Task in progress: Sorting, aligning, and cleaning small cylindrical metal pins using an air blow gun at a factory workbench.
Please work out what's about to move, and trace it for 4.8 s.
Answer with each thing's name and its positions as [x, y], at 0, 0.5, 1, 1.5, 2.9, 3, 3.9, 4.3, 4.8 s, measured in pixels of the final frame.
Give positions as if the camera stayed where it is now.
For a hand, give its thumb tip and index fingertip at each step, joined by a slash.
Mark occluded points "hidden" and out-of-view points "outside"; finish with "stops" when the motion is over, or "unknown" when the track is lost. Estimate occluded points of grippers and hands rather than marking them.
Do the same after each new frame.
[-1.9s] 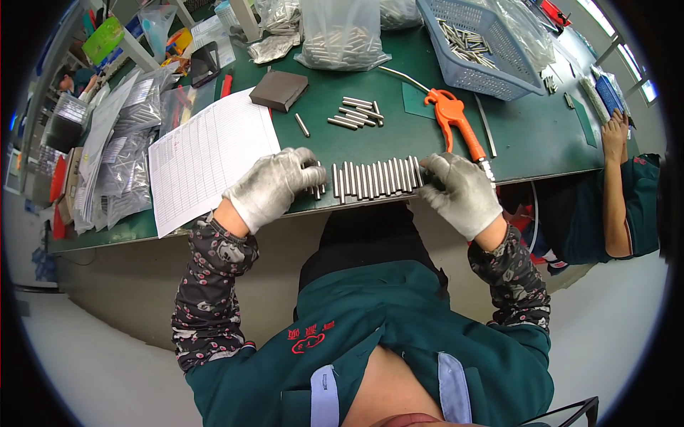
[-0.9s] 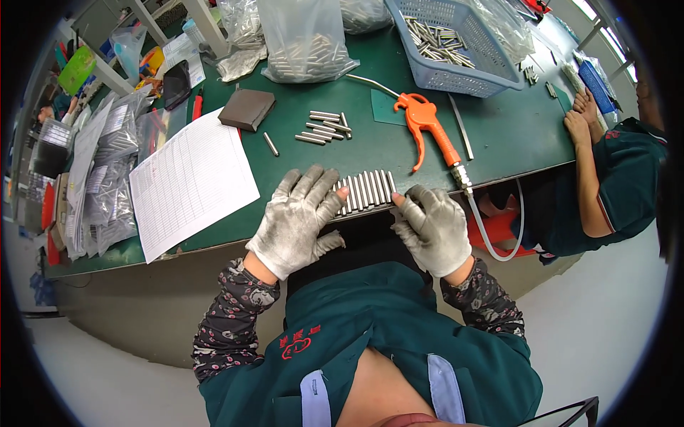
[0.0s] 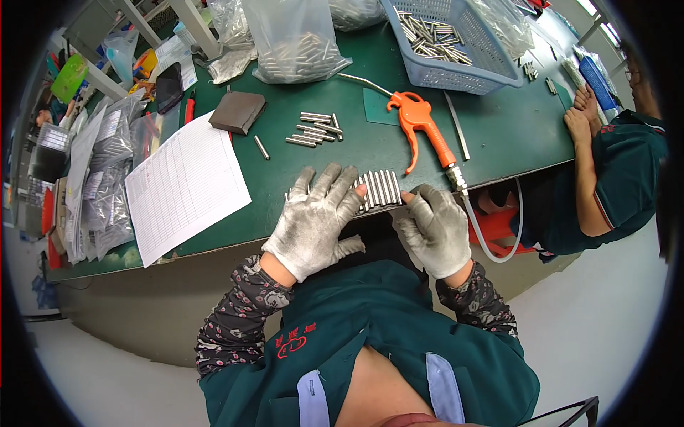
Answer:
orange air blow gun: [416, 115] [417, 115] [427, 202] [479, 256] [447, 275] [447, 275] [462, 224] [433, 113] [425, 109]
bunch of cylindrical metal pins: [363, 192] [349, 197] [349, 197] [349, 197] [370, 200] [367, 199] [346, 195] stops
left hand: [358, 245]/[359, 189] [348, 209]/[334, 141] [377, 179]/[377, 139] [364, 227]/[389, 153] [366, 236]/[394, 168] [361, 234]/[392, 161] [324, 244]/[334, 174] stops
right hand: [403, 226]/[406, 198] [438, 156]/[454, 151] [447, 241]/[461, 225] [462, 296]/[449, 278] [440, 306]/[431, 294] [438, 307]/[429, 294] [457, 252]/[450, 232] [438, 133]/[442, 118] [432, 156]/[434, 137]

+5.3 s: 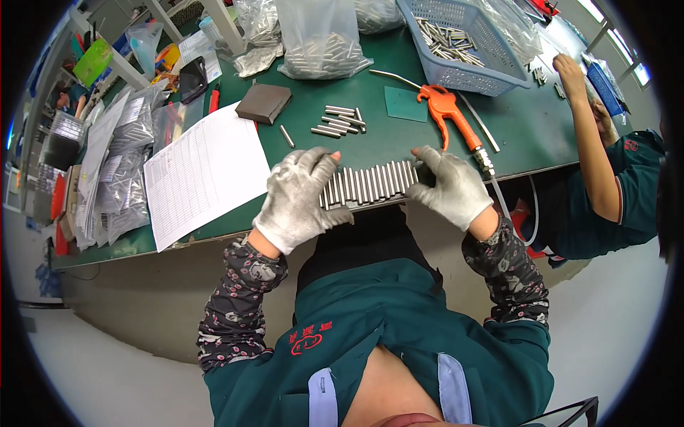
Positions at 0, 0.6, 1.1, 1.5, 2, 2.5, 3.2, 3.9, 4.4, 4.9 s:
bunch of cylindrical metal pins: [361, 185] [376, 182] [352, 185] [347, 186] [342, 187] [350, 211] [362, 216] [327, 187] [305, 169] [304, 169]
left hand: [344, 214]/[336, 156] [361, 208]/[356, 167] [309, 202]/[294, 179] [339, 215]/[326, 189] [334, 209]/[338, 187] [327, 197]/[378, 188] [383, 229]/[384, 217] [360, 250]/[368, 222] [337, 192]/[327, 161] [324, 185]/[309, 145]
right hand: [417, 188]/[416, 156] [410, 202]/[404, 160] [395, 172]/[391, 149] [364, 177]/[361, 154] [353, 182]/[349, 172] [355, 209]/[351, 201] [375, 199]/[345, 187] [352, 262]/[328, 213] [399, 190]/[411, 124] [461, 138]/[472, 129]

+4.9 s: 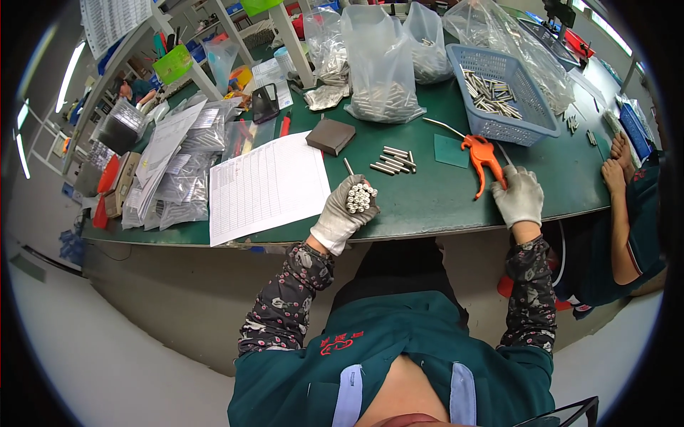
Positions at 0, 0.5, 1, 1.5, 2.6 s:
orange air blow gun: [483, 154] [490, 150] [474, 251] [466, 254] [482, 150]
right hand: [498, 184]/[508, 176] [503, 183]/[510, 176] [468, 286]/[452, 274] [454, 284]/[455, 279] [487, 169]/[495, 146]

